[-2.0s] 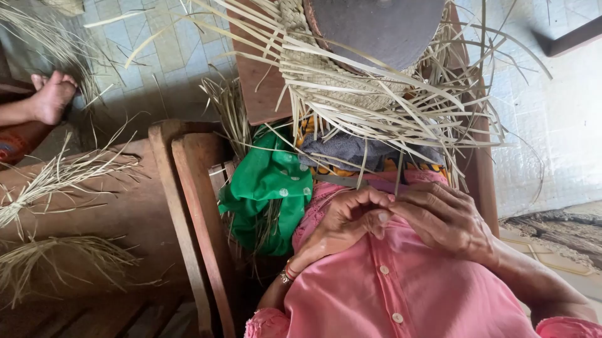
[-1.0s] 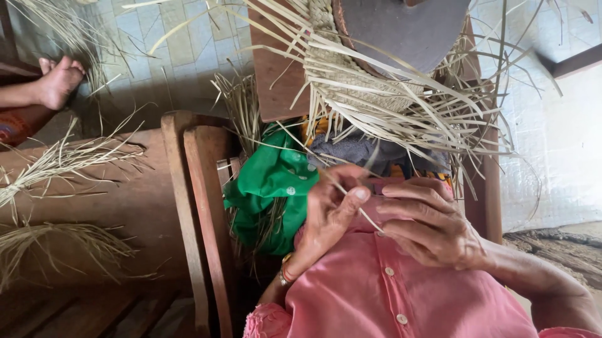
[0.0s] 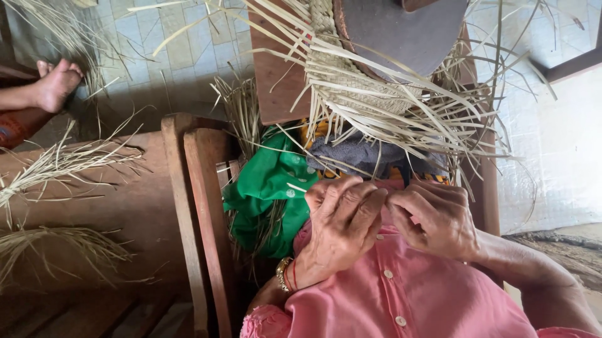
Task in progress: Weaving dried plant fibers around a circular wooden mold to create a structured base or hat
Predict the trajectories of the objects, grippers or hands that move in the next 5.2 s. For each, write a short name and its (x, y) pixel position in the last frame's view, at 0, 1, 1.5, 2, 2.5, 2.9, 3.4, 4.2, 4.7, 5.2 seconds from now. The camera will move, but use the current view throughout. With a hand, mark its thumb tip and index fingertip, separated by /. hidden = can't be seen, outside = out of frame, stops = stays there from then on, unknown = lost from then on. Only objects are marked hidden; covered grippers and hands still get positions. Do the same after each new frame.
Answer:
woven straw hat on round wooden mold: (371, 86) (371, 86) (371, 86) outside (324, 2) outside outside outside (325, 9) outside
single dried fiber strip: (306, 191) (398, 204) (352, 157) (289, 66) (281, 57) hidden hidden hidden hidden hidden
left hand: (382, 202)/(382, 193) (388, 215)/(392, 209) (331, 190)/(348, 156) (297, 68)/(302, 85) (296, 61)/(297, 74) (296, 71)/(298, 63) (294, 64)/(299, 70) (301, 65)/(297, 70) (293, 50)/(282, 76) (293, 52)/(290, 57)
right hand: (395, 201)/(394, 206) (411, 213)/(409, 212) (523, 56)/(513, 67) (319, 30)/(322, 4) (330, 67)/(299, 61) (304, 62)/(302, 65) (308, 52)/(300, 53) (303, 40)/(294, 50) (343, 46)/(334, 52) (319, 25)/(313, 29)

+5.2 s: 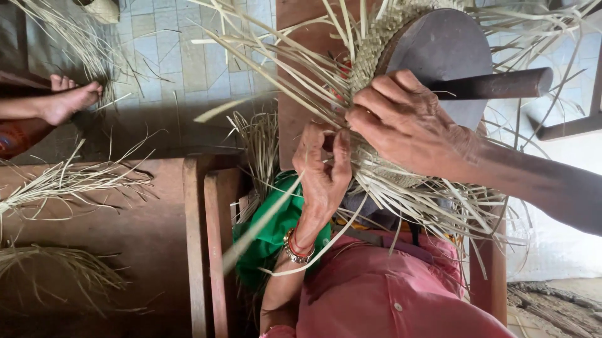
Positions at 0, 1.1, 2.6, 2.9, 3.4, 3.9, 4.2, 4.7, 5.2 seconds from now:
woven straw hat on round wooden mold: (369, 75) (365, 63) (362, 51) (362, 60) (363, 42) (359, 46) (363, 44) (362, 43) (362, 49)
left hand: (342, 133)/(337, 135) (357, 111)/(351, 122) (343, 124)/(343, 124) (332, 128)/(336, 138) (327, 129)/(326, 142) (330, 125)/(336, 129) (329, 122)/(336, 123) (333, 118)/(334, 116) (331, 116)/(314, 142)
right hand: (365, 107)/(361, 112) (435, 220)/(442, 227) (357, 160)/(356, 150) (411, 142)/(389, 100) (343, 115)/(317, 113) (342, 124)/(336, 124) (337, 122)/(335, 120) (338, 108)/(346, 115) (351, 124)/(345, 120)

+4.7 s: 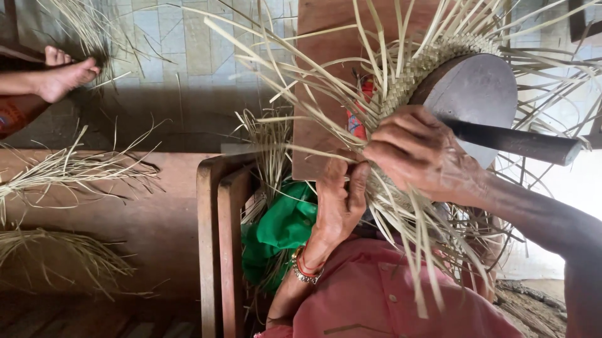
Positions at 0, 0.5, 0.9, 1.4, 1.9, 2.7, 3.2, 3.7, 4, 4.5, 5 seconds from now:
woven straw hat on round wooden mold: (399, 98) (398, 103) (400, 97) (403, 96) (407, 88) (409, 83) (406, 89) (403, 89) (403, 93) (402, 95) (408, 84)
left hand: (361, 161)/(360, 157) (358, 158)/(339, 182) (364, 165)/(360, 163) (363, 160)/(359, 177) (362, 159)/(367, 175) (368, 153)/(367, 166) (365, 155)/(369, 164) (369, 160)/(367, 172) (371, 146)/(369, 172) (370, 148)/(374, 174) (374, 153)/(377, 162)
right hand: (365, 148)/(372, 156) (375, 164)/(370, 161) (371, 145)/(369, 151) (385, 157)/(371, 156) (372, 147)/(371, 143) (368, 146)/(380, 144) (374, 153)/(379, 149) (377, 149)/(381, 154) (384, 153)/(387, 158) (390, 146)/(388, 148) (374, 145)/(385, 150)

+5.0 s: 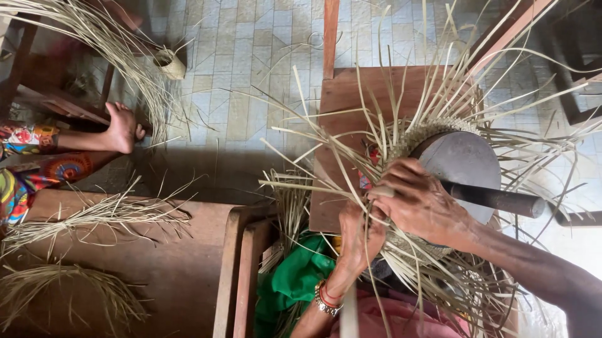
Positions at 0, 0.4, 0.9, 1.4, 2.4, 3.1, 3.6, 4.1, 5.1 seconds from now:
woven straw hat on round wooden mold: (401, 150) (403, 150) (401, 151) (401, 163) stops
left hand: (377, 203)/(380, 211) (373, 205)/(379, 210) (374, 199)/(381, 210) (379, 197)/(369, 227) (371, 213)/(371, 215) (359, 210)/(362, 222) (359, 208)/(365, 217) (365, 214)/(371, 216) (363, 213)/(350, 227)
right hand: (375, 195)/(384, 200) (375, 196)/(382, 198) (381, 203)/(386, 204) (395, 215)/(385, 213) (398, 217)/(389, 205) (371, 208)/(360, 204) (380, 216)/(371, 214) (366, 204)/(365, 201) (380, 216)/(374, 214)

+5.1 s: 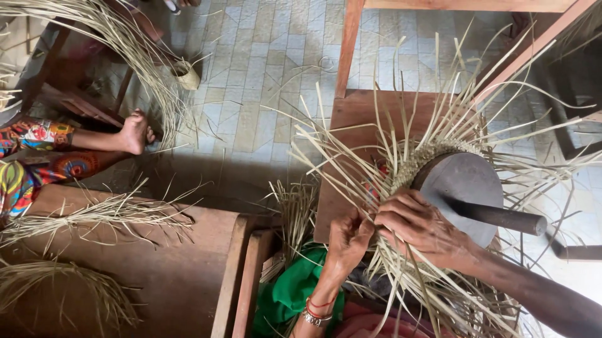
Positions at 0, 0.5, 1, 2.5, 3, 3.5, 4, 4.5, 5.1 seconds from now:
woven straw hat on round wooden mold: (406, 174) (410, 170) (409, 176) (405, 178) (409, 167) (401, 185) (407, 170) (399, 190) (409, 169)
left hand: (368, 221)/(355, 234) (376, 223)/(369, 238) (376, 216)/(372, 235) (384, 214)/(386, 233) (383, 212)/(382, 206) (387, 215)/(392, 224) (392, 205)/(381, 202) (396, 204)/(387, 202) (366, 220)/(367, 228)
right hand: (385, 225)/(379, 223) (377, 211)/(376, 211) (401, 223)/(384, 216) (390, 211)/(394, 214) (384, 204)/(385, 202) (402, 260)/(397, 277) (386, 204)/(388, 203) (363, 265)/(356, 261) (401, 207)/(378, 202)

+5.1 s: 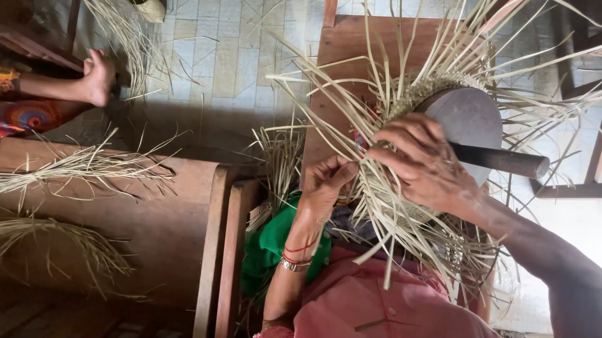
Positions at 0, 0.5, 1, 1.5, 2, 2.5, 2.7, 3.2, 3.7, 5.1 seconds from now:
woven straw hat on round wooden mold: (406, 108) (402, 111) (400, 112) (404, 110) (411, 103) (414, 100) (410, 103) (418, 96) (420, 92) (415, 100)
left hand: (356, 167)/(356, 177) (349, 165)/(359, 165) (352, 168)/(363, 169) (362, 166)/(366, 170) (361, 163)/(363, 170) (366, 160)/(363, 168) (369, 152)/(369, 165) (374, 150)/(372, 158) (370, 159)/(373, 164) (385, 149)/(375, 147)
right hand: (394, 152)/(369, 148) (363, 166)/(357, 163) (367, 171)/(361, 169) (362, 160)/(367, 158) (365, 157)/(366, 149) (373, 147)/(369, 147) (381, 154)/(382, 152) (373, 143)/(382, 138) (375, 134)/(381, 132) (381, 148)/(383, 144)

